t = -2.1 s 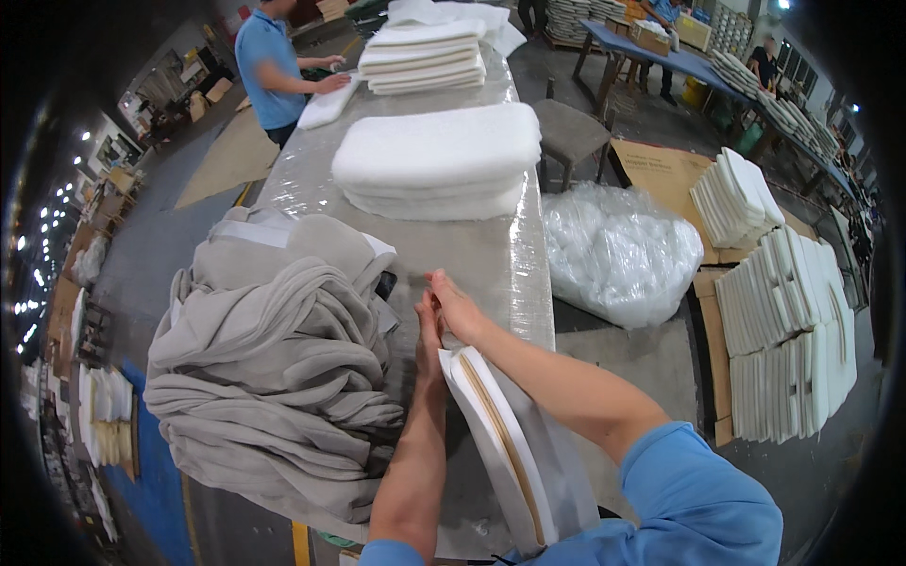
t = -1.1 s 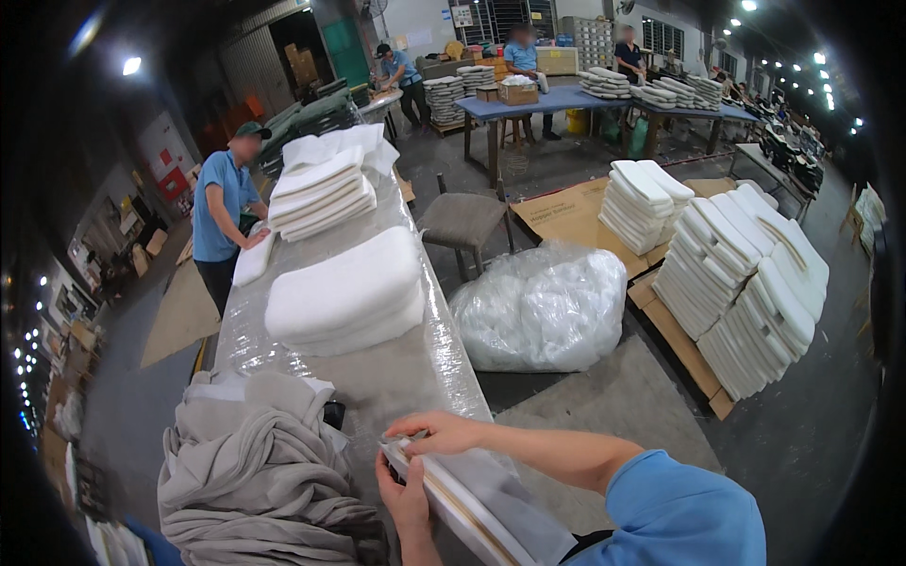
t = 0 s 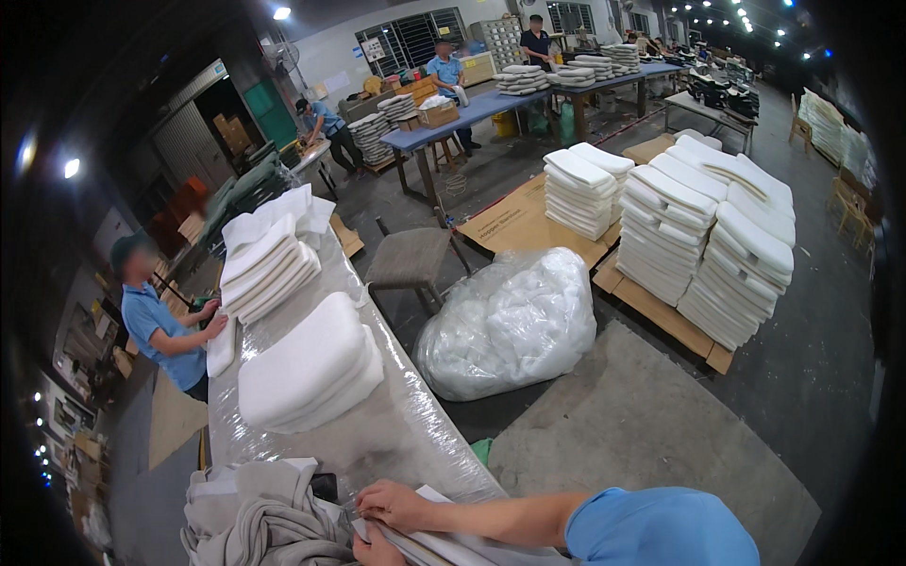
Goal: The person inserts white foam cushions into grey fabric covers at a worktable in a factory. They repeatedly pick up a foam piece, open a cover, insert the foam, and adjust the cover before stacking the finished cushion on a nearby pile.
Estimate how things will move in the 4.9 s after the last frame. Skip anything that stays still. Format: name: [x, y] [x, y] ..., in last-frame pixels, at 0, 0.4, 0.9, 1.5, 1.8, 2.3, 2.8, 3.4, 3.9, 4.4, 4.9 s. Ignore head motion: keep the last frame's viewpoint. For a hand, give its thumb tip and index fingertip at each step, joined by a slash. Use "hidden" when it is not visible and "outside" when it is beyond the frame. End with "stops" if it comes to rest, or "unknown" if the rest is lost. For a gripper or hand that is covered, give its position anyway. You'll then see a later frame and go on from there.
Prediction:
foam cushion in grey fabric cover: [442, 545] [444, 546] [430, 542] [438, 545] [450, 548] [451, 543] [459, 534] [473, 526] [464, 517] [462, 526] [457, 528]
left hand: [372, 522]/[370, 516] [365, 525]/[373, 525] [383, 526]/[386, 524] [371, 531]/[364, 523] [352, 517]/[360, 510] [369, 485]/[394, 469] [342, 472]/[350, 457] [354, 455]/[354, 445] [383, 477]/[387, 464] [356, 500]/[366, 488] [352, 517]/[372, 483]
right hand: [364, 515]/[361, 511] [366, 516]/[367, 516] [385, 521]/[379, 519] [376, 524]/[369, 521] [394, 511]/[387, 512] [403, 516]/[402, 518] [339, 440]/[338, 443] [382, 454]/[371, 442] [356, 452]/[378, 494] [370, 461]/[378, 494] [341, 434]/[344, 451]

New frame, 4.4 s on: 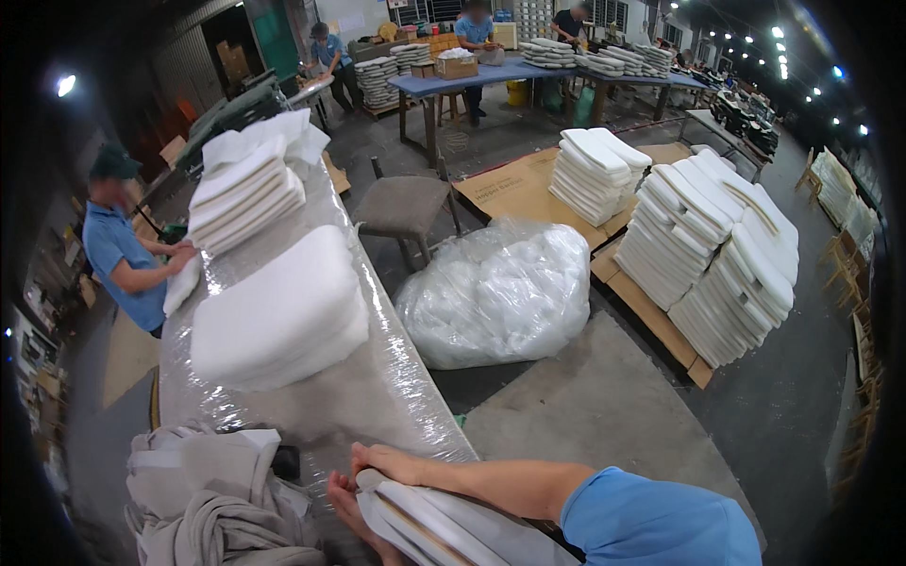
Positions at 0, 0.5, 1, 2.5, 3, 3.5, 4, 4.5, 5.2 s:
foam cushion in grey fabric cover: [453, 528] [462, 541] outside outside outside outside outside [483, 555] [497, 561]
left hand: [330, 488]/[341, 472] [336, 528]/[360, 482] outside unknown
right hand: [350, 442]/[354, 480] [327, 417]/[326, 436] outside [393, 563]/outside [453, 547]/[447, 556] [441, 488]/[418, 496] [404, 523]/[380, 450] [426, 478]/[422, 453] [430, 499]/[451, 494]

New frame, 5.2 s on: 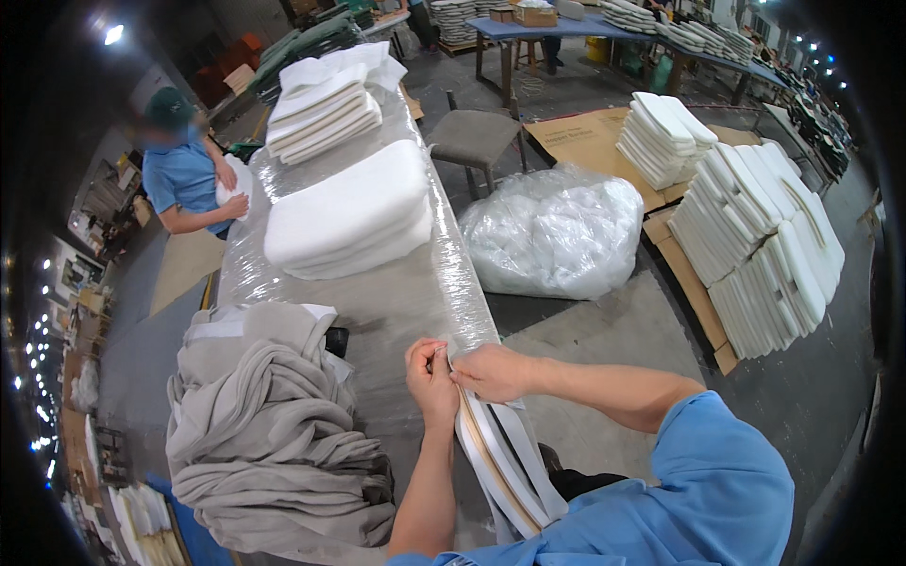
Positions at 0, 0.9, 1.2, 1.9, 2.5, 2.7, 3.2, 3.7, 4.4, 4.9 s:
foam cushion in grey fabric cover: [498, 453] [485, 444] [479, 446] [490, 442] [484, 423] [476, 422] [510, 493] [519, 521] [521, 512] [509, 504]
left hand: [441, 350]/[442, 347] [426, 283]/[439, 288] [417, 304]/[430, 293] [416, 321]/[416, 309] [434, 457]/[442, 449] [463, 466]/[445, 450] [554, 565]/[539, 523] [450, 526]/[431, 513] [450, 509]/[446, 515] [450, 498]/[448, 503]
right hand: [454, 377]/[472, 379] [464, 297]/[441, 313] [439, 284]/[434, 290] [413, 340]/[417, 298] [502, 281]/[475, 304] [484, 341]/[471, 342] [476, 487]/[486, 485] [465, 503]/[469, 496] [465, 486]/[471, 476] [489, 479]/[478, 465]

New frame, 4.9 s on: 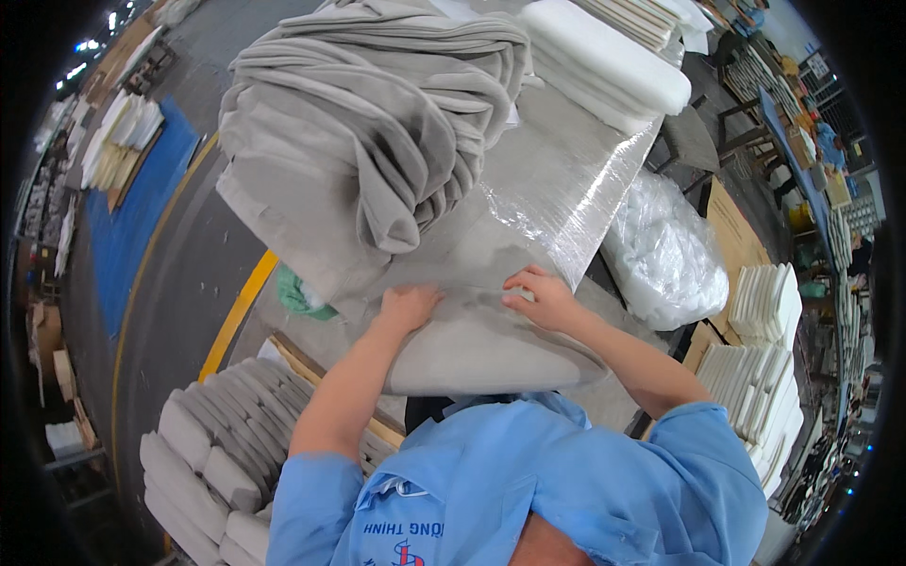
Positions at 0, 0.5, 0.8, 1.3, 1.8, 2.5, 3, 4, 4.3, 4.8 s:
foam cushion in grey fabric cover: [481, 347] [471, 350] [466, 340] [474, 352] [465, 334] [485, 318] [463, 302] [132, 358] [168, 444] [205, 447]
left hand: [441, 295]/[429, 298] [435, 326]/[425, 326] [422, 326]/[413, 338] [416, 349]/[418, 347] [366, 316]/[391, 321] [346, 311]/[376, 305] [346, 302]/[372, 295] [200, 481]/[197, 474] [250, 546]/[244, 547] [210, 512]/[204, 524]
right hand: [504, 307]/[506, 289] [508, 368]/[494, 328] [507, 364]/[494, 318] [520, 368]/[493, 328] [542, 291]/[538, 287] [568, 335]/[577, 291] [526, 319]/[513, 262] [150, 396]/[146, 357] [169, 447]/[165, 425] [203, 443]/[203, 428]

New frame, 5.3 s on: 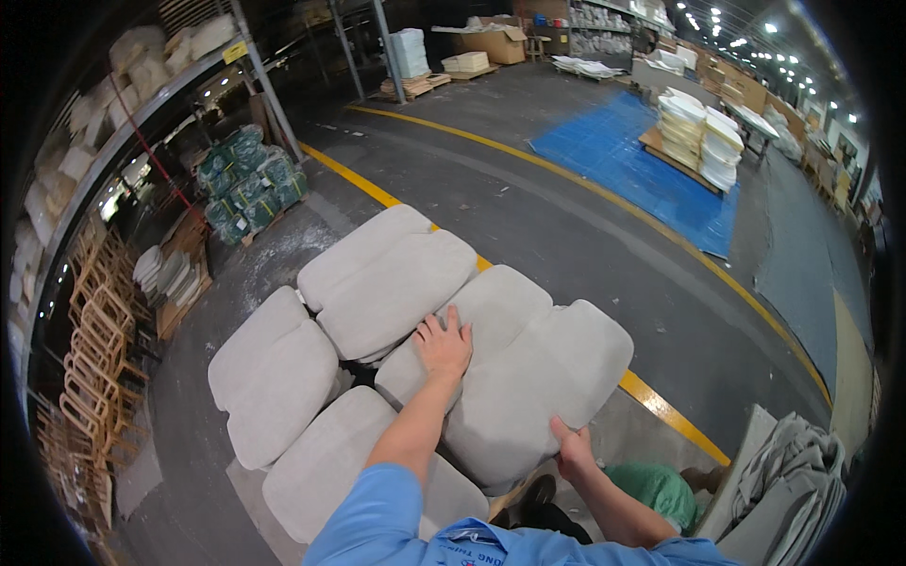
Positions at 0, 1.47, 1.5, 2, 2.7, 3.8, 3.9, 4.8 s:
left hand: [468, 324]/[450, 302] [462, 481]/[427, 447] [464, 479]/[430, 445] [464, 463]/[427, 429] [447, 460]/[424, 430] outside outside unknown
right hand: [553, 417]/[562, 404] [489, 423]/[501, 388] [483, 422]/[494, 387] [484, 406]/[492, 371] [578, 546]/[587, 533] outside outside outside

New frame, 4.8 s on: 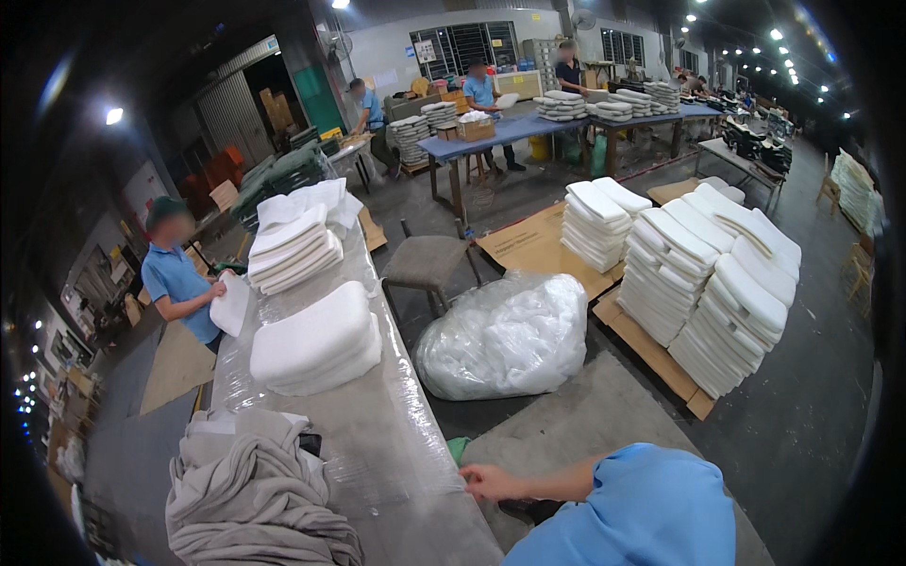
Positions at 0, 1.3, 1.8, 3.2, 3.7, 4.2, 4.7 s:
white foam cushion: [311, 330] [312, 322] [302, 304] outside outside outside outside
left hand: [410, 521]/[381, 504] [361, 472]/[326, 456] [358, 481]/[319, 466] outside outside outside outside
right hand: [464, 489]/[456, 474] [338, 315]/[362, 319] [320, 293]/[340, 293] outside [436, 552]/[398, 545] [447, 541]/[422, 534] [445, 537]/[422, 535]

